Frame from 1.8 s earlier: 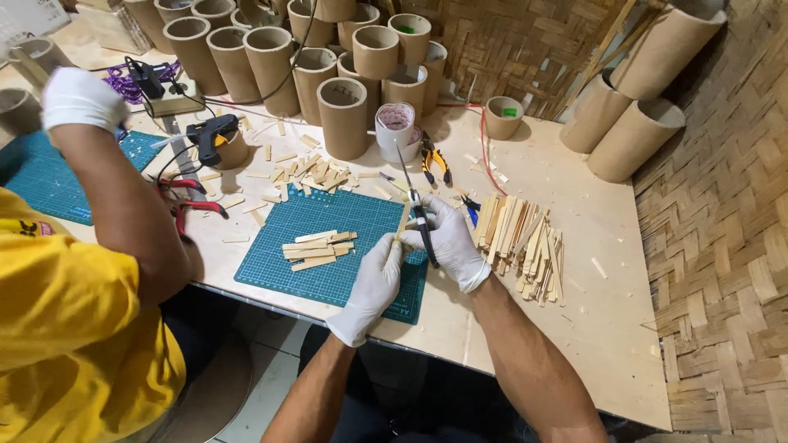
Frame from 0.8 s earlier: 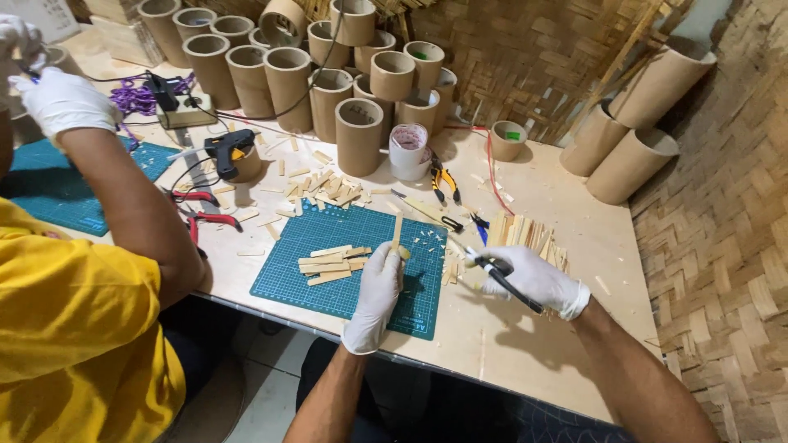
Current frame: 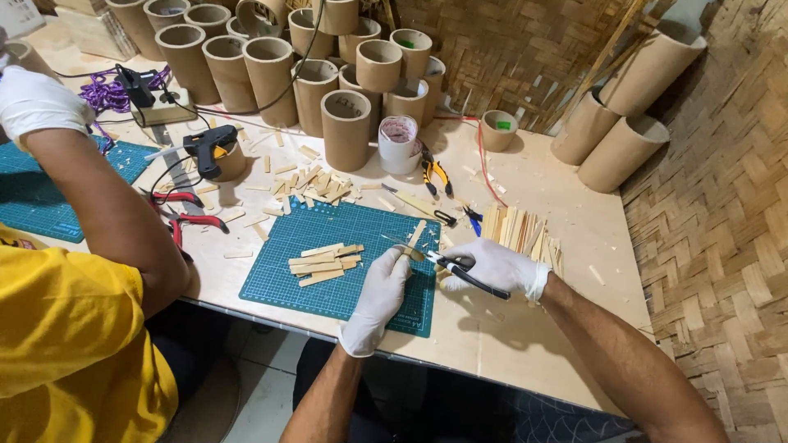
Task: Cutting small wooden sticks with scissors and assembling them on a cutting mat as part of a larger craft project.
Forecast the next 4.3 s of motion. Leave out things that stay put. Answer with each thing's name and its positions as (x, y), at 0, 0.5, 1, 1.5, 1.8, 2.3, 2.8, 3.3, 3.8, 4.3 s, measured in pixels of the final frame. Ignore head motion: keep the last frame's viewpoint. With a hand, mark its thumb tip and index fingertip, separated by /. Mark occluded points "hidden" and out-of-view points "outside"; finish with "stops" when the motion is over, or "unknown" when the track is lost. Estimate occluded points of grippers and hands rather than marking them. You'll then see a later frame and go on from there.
black-handled scissors: (441, 260) (432, 254) (425, 273) (429, 274) (432, 277) (542, 200) (553, 207) (533, 216) (487, 209) (480, 209)
flat wooden stick: (416, 236) (407, 236) (402, 253) (408, 252) (407, 273) hidden hidden hidden hidden hidden
left hand: (404, 257)/(419, 258) (401, 258)/(413, 259) (400, 275)/(409, 272) (405, 278)/(414, 277) (409, 278)/(416, 280) (311, 260)/(320, 245) (313, 246)/(312, 240) (432, 251)/(433, 233) (457, 245)/(459, 232) (460, 250)/(456, 235)
right hand: (439, 286)/(434, 264) (433, 278)/(430, 260) (430, 293)/(429, 286) (433, 297)/(432, 292) (435, 301)/(436, 294) (524, 220)/(534, 210) (537, 233)/(552, 217) (529, 235)/(537, 227) (498, 226)/(500, 204) (499, 232)/(495, 205)

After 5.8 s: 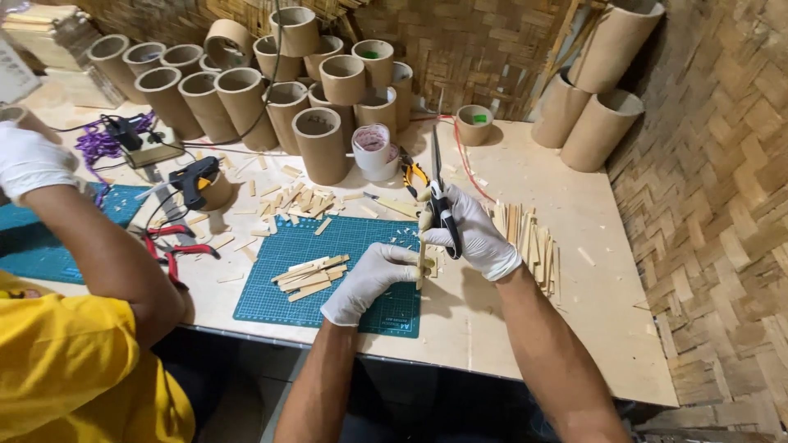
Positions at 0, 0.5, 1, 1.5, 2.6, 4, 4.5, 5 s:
black-handled scissors: (440, 197) (400, 221) (392, 226) (401, 225) (455, 193) (410, 260) (411, 261) (468, 226)
flat wooden stick: (421, 256) (387, 245) (386, 243) (391, 242) (383, 239) (390, 244) (389, 260) hidden
left hand: (434, 277)/(435, 258) (398, 265)/(386, 252) (393, 252)/(386, 251) (399, 265)/(393, 261) (382, 255)/(387, 254) (391, 264)/(387, 274) (395, 263)/(397, 261) (367, 259)/(373, 248)
right hand: (418, 242)/(421, 200) (381, 255)/(393, 214) (385, 251)/(389, 221) (387, 258)/(394, 223) (442, 210)/(438, 203) (414, 288)/(423, 274) (418, 286)/(430, 279) (459, 248)/(462, 225)

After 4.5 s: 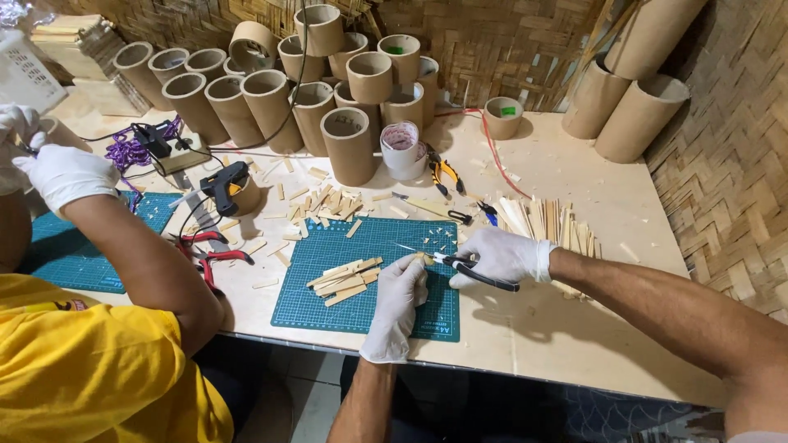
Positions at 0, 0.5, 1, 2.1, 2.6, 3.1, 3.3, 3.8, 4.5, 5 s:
black-handled scissors: (443, 258) (502, 221) (524, 208) (498, 208) (442, 224) stops
flat wooden stick: hidden hidden hidden (470, 225) (426, 242) stops
left hand: (427, 261)/(430, 259) (399, 258)/(405, 246) (340, 261)/(345, 262) (436, 255)/(441, 245) (435, 259)/(434, 256) (429, 257)/(425, 246) (435, 253)/(424, 246) (441, 258)/(430, 249) (438, 257)/(428, 249) (435, 256)/(428, 251)
right hand: (452, 284)/(463, 277) (494, 245)/(495, 220) (527, 221)/(525, 201) (476, 240)/(481, 212) (428, 257)/(434, 220) (432, 255)/(437, 213) (430, 253)/(436, 210) (426, 260)/(430, 210) (426, 259)/(428, 211) (428, 254)/(437, 204)

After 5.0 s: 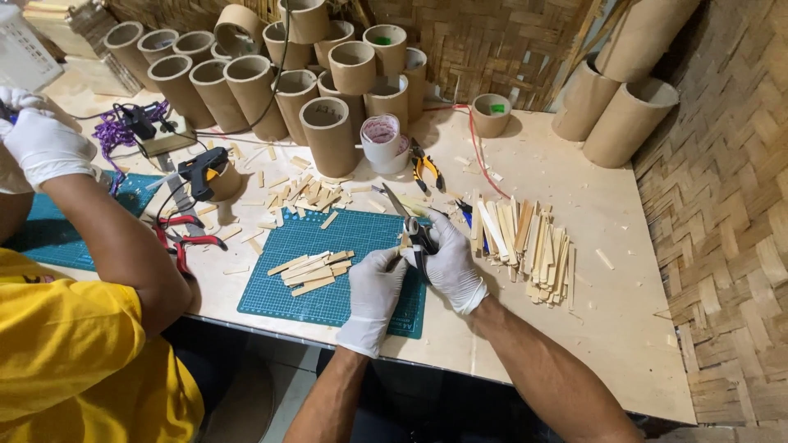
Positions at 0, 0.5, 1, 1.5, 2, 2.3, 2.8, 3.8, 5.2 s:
black-handled scissors: (411, 226) (436, 222) (437, 213) (455, 225) (448, 260) (438, 258) (435, 257) (428, 282) (516, 205)
flat wooden stick: (404, 242) (426, 252) (419, 231) (395, 220) (416, 230) (419, 233) (417, 233) (410, 261) hidden
left hand: (409, 254)/(403, 249) (432, 266)/(441, 266) (410, 244)/(424, 249) (386, 237)/(404, 237) (405, 244)/(419, 254) (410, 247)/(423, 255) (409, 246)/(420, 259) (407, 275)/(417, 282) (469, 233)/(461, 221)
right hand: (398, 253)/(410, 202) (421, 261)/(424, 215) (413, 245)/(426, 207) (451, 267)/(450, 237) (444, 289)/(441, 262) (434, 289)/(429, 262) (429, 288)/(431, 267) (434, 312)/(435, 301) (514, 224)/(527, 206)

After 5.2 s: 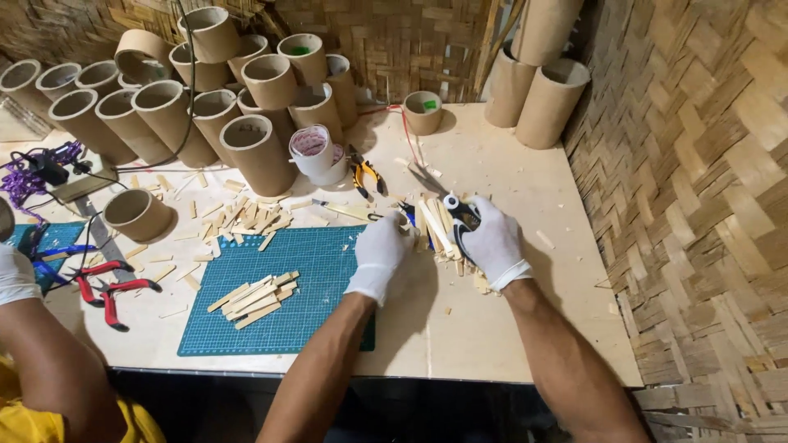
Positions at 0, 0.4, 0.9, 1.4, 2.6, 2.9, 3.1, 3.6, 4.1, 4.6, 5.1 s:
black-handled scissors: (451, 203) (451, 200) (445, 205) (444, 210) (451, 197) (447, 198) (450, 197) (382, 230) (345, 235) (341, 250) (340, 249)
flat wooden stick: hidden hidden hidden hidden hidden hidden hidden (368, 258) (338, 251) (334, 266) (339, 264)
left hand: (414, 236)/(405, 225) (421, 238)/(412, 230) (432, 240)/(423, 237) (438, 239)/(432, 230) (257, 292)/(260, 287) (260, 291)/(263, 284) (262, 288)/(258, 284) (324, 282)/(318, 277) (341, 273)/(332, 269) (349, 282)/(338, 270) (350, 277)/(341, 272)
right hand: (452, 222)/(462, 202) (452, 217)/(460, 199) (442, 226)/(446, 200) (448, 230)/(458, 206) (437, 229)/(455, 193) (435, 232)/(452, 197) (434, 230)/(452, 195) (356, 274)/(363, 233) (328, 271)/(332, 225) (325, 278)/(332, 237) (329, 285)/(336, 229)

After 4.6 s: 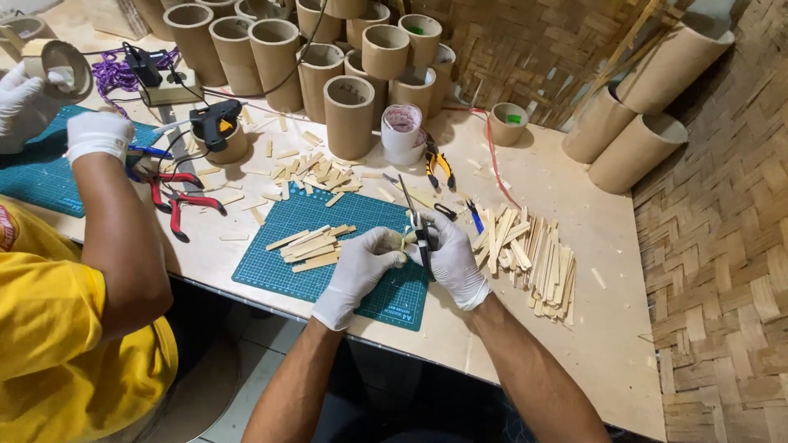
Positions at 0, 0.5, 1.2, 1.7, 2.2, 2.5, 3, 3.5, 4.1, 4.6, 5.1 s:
black-handled scissors: (419, 226) (419, 226) (451, 213) (425, 224) (423, 226) (433, 223) (458, 209) (452, 259) (434, 251) stops
flat wooden stick: (405, 240) (410, 240) (426, 248) (416, 243) (415, 243) (420, 237) (397, 221) (413, 230) stops
left hand: (414, 259)/(405, 245) (412, 256)/(405, 248) (421, 270)/(433, 254) (420, 255)/(427, 239) (422, 252)/(424, 248) (418, 251)/(425, 256) (394, 233)/(408, 239) (406, 246)/(418, 242) (406, 247)/(416, 246) stops
right hand: (398, 248)/(412, 213) (400, 256)/(419, 206) (424, 249)/(438, 218) (407, 245)/(422, 201) (410, 249)/(422, 203) (411, 252)/(426, 202) (435, 246)/(442, 221) (453, 287)/(444, 264) (433, 279)/(428, 257) (428, 275)/(426, 253) (428, 274)/(430, 258)

